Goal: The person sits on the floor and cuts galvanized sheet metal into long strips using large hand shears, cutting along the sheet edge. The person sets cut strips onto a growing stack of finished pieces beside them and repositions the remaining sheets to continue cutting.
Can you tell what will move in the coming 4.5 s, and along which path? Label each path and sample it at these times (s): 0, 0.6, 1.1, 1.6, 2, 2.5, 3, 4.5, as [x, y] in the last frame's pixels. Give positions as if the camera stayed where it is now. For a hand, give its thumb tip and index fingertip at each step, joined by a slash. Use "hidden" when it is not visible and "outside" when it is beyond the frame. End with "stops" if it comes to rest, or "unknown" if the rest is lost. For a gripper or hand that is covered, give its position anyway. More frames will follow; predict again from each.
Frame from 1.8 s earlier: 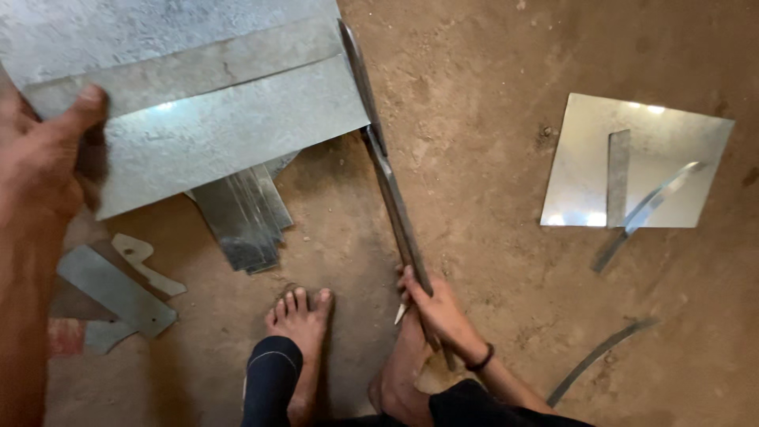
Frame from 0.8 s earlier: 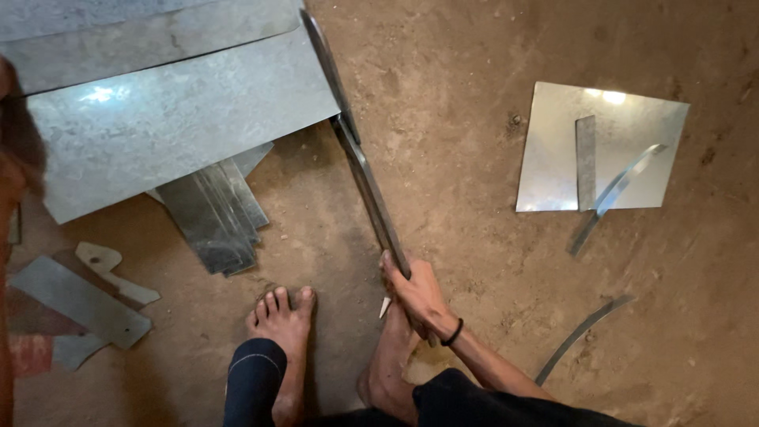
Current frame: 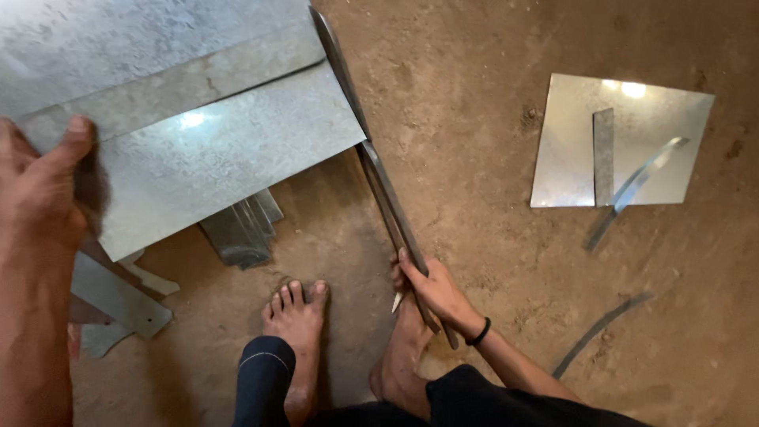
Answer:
large galvanized metal sheet: [184, 104] [158, 85] [153, 65] [173, 97] [190, 96] [193, 124] [163, 78] [180, 101]
dull gray metal template strip: [178, 88] [144, 48] [135, 26] [152, 61] [174, 50] [180, 88] [128, 29] [156, 52]
left hand: [312, 302]/[316, 284] [316, 299]/[317, 280] [312, 300]/[319, 276] [315, 301]/[320, 279] [335, 282]/[312, 275] [322, 299]/[319, 277] [318, 289]/[318, 267] [59, 105]/[33, 92]
right hand: [401, 253]/[394, 267] [396, 247]/[400, 249] [393, 248]/[397, 250] [396, 243]/[395, 261] [398, 240]/[407, 261] [395, 238]/[404, 258] [394, 242]/[400, 241] [390, 247]/[401, 257]

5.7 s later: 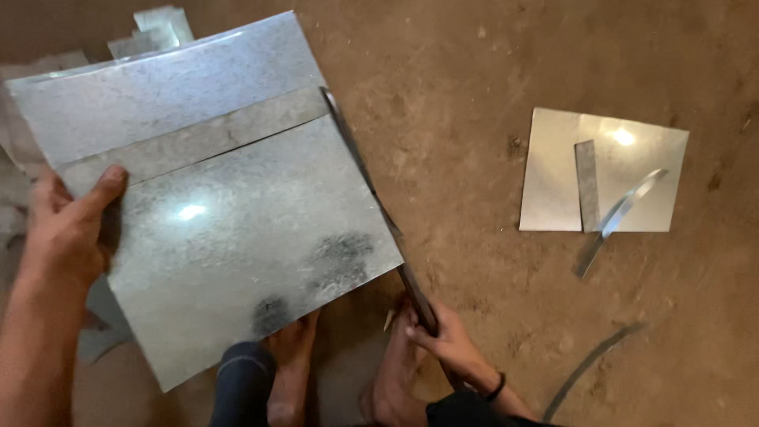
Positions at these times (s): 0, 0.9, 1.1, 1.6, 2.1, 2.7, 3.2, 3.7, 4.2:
large galvanized metal sheet: [213, 178] [230, 180] [231, 193] [232, 186] [240, 209] [191, 174] [175, 101] [372, 103] [380, 99]
large hand shears: [401, 261] [396, 243] [395, 237] [371, 190] [377, 202] [383, 218] [384, 221] [378, 242] [379, 250]
dull gray metal template strip: [199, 142] [212, 152] [218, 158] [210, 153] [230, 177] [164, 140] [119, 36] [355, 134] [335, 118]
left hand: [115, 168]/[96, 149] [125, 188]/[125, 187] [127, 188]/[115, 176] [115, 192]/[94, 189] [145, 209]/[119, 183] [92, 192]/[40, 187] outside [315, 270]/[312, 264] [302, 148]/[265, 123]
right hand: [407, 325]/[410, 300] [407, 297]/[416, 296] [411, 297]/[404, 285] [394, 294]/[394, 274] [397, 289]/[396, 269] [391, 268]/[401, 270] [393, 269]/[405, 244] [409, 296]/[427, 278] [369, 210]/[375, 176]

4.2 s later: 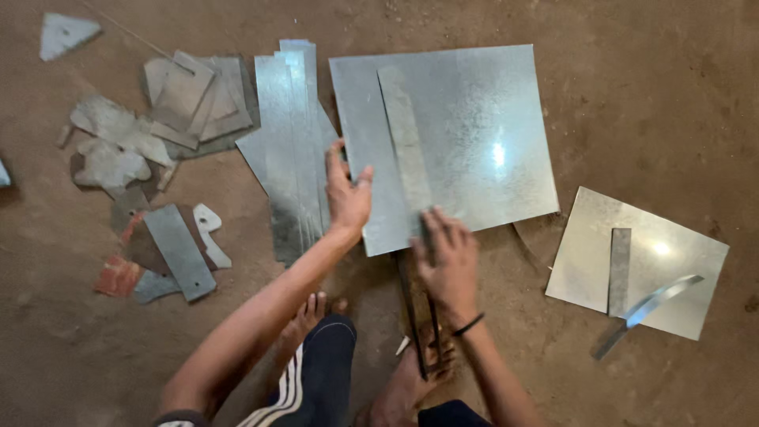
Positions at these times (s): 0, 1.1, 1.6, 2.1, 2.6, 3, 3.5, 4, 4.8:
large galvanized metal sheet: [448, 145] [428, 157] [434, 157] [441, 161] [440, 160] [436, 160] [445, 155] [454, 144] [436, 41]
large hand shears: [413, 273] [413, 273] [413, 273] [413, 273] [413, 273] [413, 273] [413, 273] [413, 273] [421, 185]
dull gray metal template strip: [406, 152] [339, 164] [336, 161] [358, 163] [343, 162] [341, 160] [349, 157] [352, 142] [342, 47]
left hand: [367, 171]/[342, 143] [352, 185]/[321, 149] [343, 176]/[323, 151] [354, 179]/[321, 145] [352, 179]/[324, 144] [353, 178]/[326, 142] [360, 175]/[333, 141] [361, 151]/[334, 114] [346, 57]/[315, 17]
right hand: [412, 239]/[425, 210] [354, 269]/[354, 235] [371, 265]/[360, 235] [374, 256]/[374, 257] [364, 266]/[358, 240] [366, 274]/[354, 254] [372, 270]/[368, 255] unknown

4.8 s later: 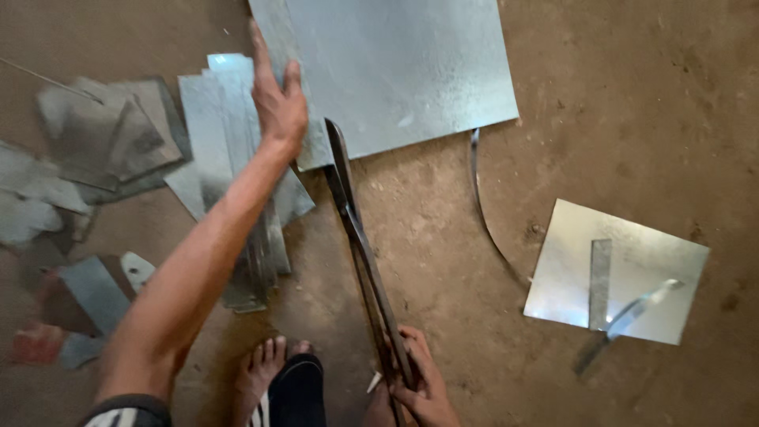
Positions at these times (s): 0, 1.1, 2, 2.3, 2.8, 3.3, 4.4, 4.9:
large galvanized metal sheet: [391, 47] [397, 80] [398, 100] [407, 117] [411, 136] [421, 131] [438, 193] [434, 197]
large hand shears: [362, 255] [351, 249] [356, 256] [354, 260] [363, 273] [365, 278] [362, 255] [359, 266]
dull gray metal template strip: [288, 53] [318, 153] [305, 104] [308, 126] [310, 143] [307, 113] [319, 163] [305, 155]
shiny galvanized metal strip: hidden hidden hidden hidden hidden [346, 241] [354, 283] [340, 278]
left hand: [293, 65]/[249, 21] [307, 66]/[293, 65] [314, 119]/[271, 89] [320, 153]/[279, 120] [328, 178]/[283, 143] [320, 133]/[275, 101] [334, 190]/[292, 160] [322, 175]/[279, 146]
right hand: [395, 382]/[393, 342] [379, 337]/[386, 347] [379, 339]/[384, 340] [378, 339]/[383, 338] [379, 341]/[378, 343] [376, 333]/[381, 335] [382, 353]/[385, 323] [370, 339]/[383, 323]

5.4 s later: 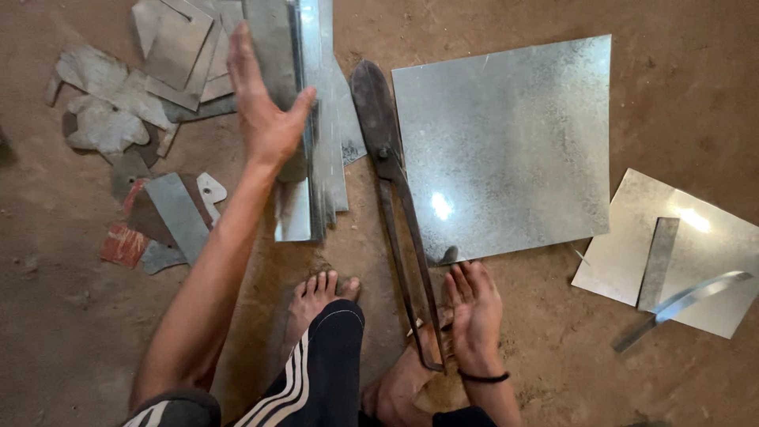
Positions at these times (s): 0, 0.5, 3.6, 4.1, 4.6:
large galvanized metal sheet: [504, 148] [522, 125] hidden hidden hidden
large hand shears: [397, 208] [397, 208] [410, 194] [416, 202] [416, 204]
dull gray metal template strip: [279, 59] [353, 105] hidden hidden hidden
shiny galvanized metal strip: [296, 154] [307, 118] hidden hidden hidden
left hand: [310, 87]/[239, 27] [391, 153]/[337, 100] unknown
right hand: [474, 267]/[471, 262] [494, 229]/[498, 213] [415, 296]/[427, 304] [424, 299]/[426, 311] [422, 293]/[426, 305]

